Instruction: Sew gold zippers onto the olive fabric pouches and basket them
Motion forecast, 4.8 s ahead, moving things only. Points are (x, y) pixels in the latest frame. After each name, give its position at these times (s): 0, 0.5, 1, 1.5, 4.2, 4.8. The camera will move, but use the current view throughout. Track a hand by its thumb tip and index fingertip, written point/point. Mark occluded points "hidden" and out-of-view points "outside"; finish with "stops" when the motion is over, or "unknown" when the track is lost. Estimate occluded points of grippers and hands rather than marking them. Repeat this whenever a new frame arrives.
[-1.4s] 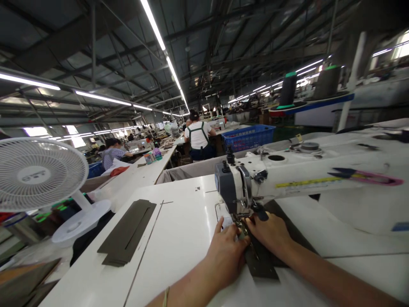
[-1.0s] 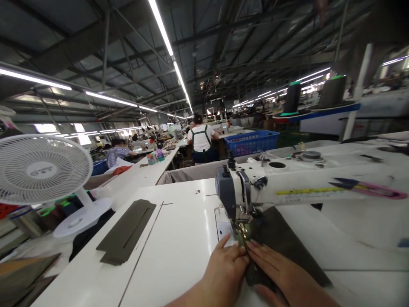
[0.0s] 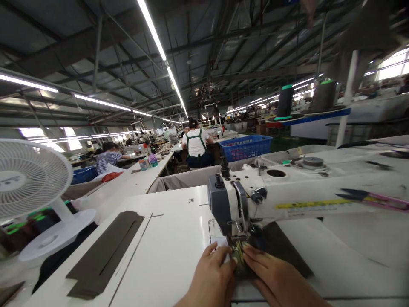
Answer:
olive fabric pouch with gold zipper: (268, 252) (267, 252) (262, 247) (262, 246) (290, 278) (293, 281)
left hand: (236, 271)/(241, 264) (238, 265)/(240, 271) (238, 258)/(237, 256) (236, 257)/(236, 258) (248, 288)/(249, 281) (234, 261)/(239, 270)
right hand: (263, 277)/(238, 258) (260, 270)/(240, 257) (246, 251)/(232, 250) (249, 254)/(236, 252) (284, 220)/(281, 220) (258, 256)/(237, 252)

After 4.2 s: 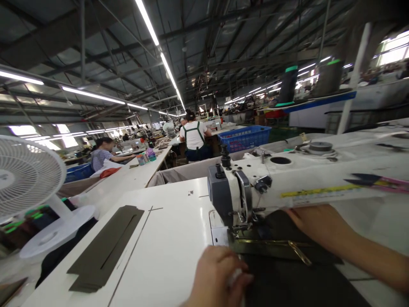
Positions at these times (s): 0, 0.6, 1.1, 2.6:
olive fabric pouch with gold zipper: (291, 264) (294, 267) (293, 269) (297, 257)
left hand: (249, 275)/(250, 269) (235, 250)/(240, 258) (239, 249)/(241, 253) (221, 244)/(228, 232)
right hand: (286, 209)/(282, 209) (259, 244)/(237, 242) (254, 244)/(236, 243) (249, 256)/(256, 227)

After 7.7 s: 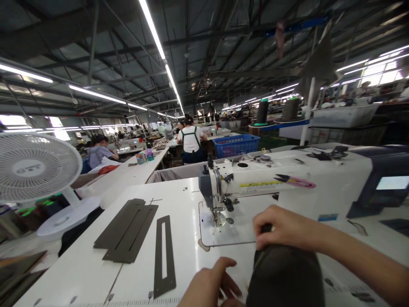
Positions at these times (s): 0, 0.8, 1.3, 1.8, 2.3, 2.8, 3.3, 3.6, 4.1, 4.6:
olive fabric pouch with gold zipper: (284, 275) (241, 261) (241, 264) (245, 260) (251, 259) (252, 262) (250, 260) (252, 257) (251, 259) (251, 254)
slotted olive zipper facing strip: (164, 254) (164, 254) (164, 254) (164, 254) (164, 254) (164, 254) (164, 254) (164, 254) (190, 282) (199, 272)
left hand: (239, 305)/(239, 266) (216, 254)/(221, 262) (218, 259)/(220, 264) (225, 303)/(218, 237) (237, 293)/(224, 229) (230, 283)/(228, 254) (243, 304)/(232, 252) (239, 300)/(224, 232) outside/(193, 283) (187, 288)/(199, 276)

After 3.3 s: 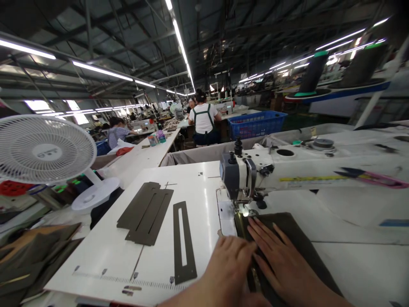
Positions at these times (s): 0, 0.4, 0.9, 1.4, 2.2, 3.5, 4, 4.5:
olive fabric pouch with gold zipper: (281, 260) (285, 259) (281, 259) (281, 254) (284, 253) (283, 249) (282, 247) (278, 243)
slotted olive zipper facing strip: (183, 240) (183, 240) (207, 265) (217, 257) (250, 252) (236, 239) (247, 246) (246, 243)
left hand: (272, 306)/(258, 249) outside/(249, 227) (208, 305)/(213, 272) (206, 275)/(219, 266) (241, 237)/(244, 232) (234, 233)/(243, 228) (243, 235)/(244, 231) (242, 239)/(244, 232)
right hand: (255, 254)/(245, 229) (280, 242)/(281, 212) (258, 250)/(244, 228) (253, 244)/(240, 225) (263, 252)/(244, 225) (249, 243)/(242, 219) (264, 250)/(243, 225) (262, 251)/(242, 228)

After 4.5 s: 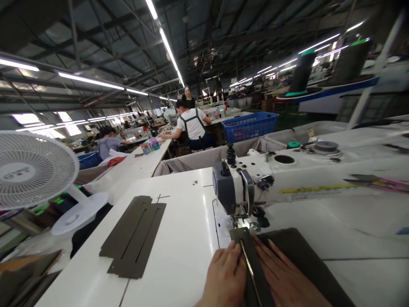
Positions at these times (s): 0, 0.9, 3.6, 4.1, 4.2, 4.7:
olive fabric pouch with gold zipper: (288, 270) (278, 242) (288, 253) (278, 240) (278, 239) (274, 237)
slotted olive zipper facing strip: (250, 269) (250, 245) (254, 253) (250, 240) (249, 239) (246, 236)
left hand: (245, 267)/(247, 255) (240, 239)/(245, 236) (245, 251)/(247, 251) (241, 232)/(242, 235) (241, 230)/(241, 235) (242, 245)/(244, 235)
right hand: (269, 280)/(244, 252) (267, 251)/(242, 229) unknown

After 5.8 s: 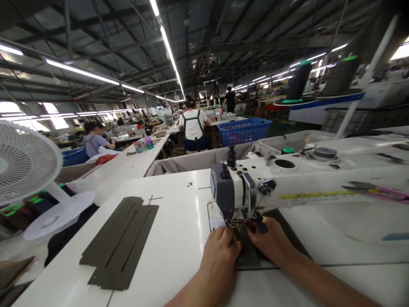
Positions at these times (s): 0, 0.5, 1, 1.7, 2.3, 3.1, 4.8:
olive fabric pouch with gold zipper: (270, 240) (274, 243) (269, 243) (273, 240) (266, 232) (261, 227) (280, 243)
slotted olive zipper facing strip: (245, 244) (247, 248) (243, 247) (245, 244) (242, 234) (239, 230) hidden
left hand: (241, 253)/(242, 251) (241, 257)/(246, 254) (233, 262)/(240, 249) (241, 254)/(243, 255) (237, 239)/(239, 239) (233, 233)/(234, 240) (223, 237)/(233, 236)
right hand: (246, 223)/(248, 233) (243, 222)/(249, 229) (257, 260)/(245, 252) (260, 255)/(241, 252) (253, 240)/(239, 246) (249, 228)/(241, 235) unknown

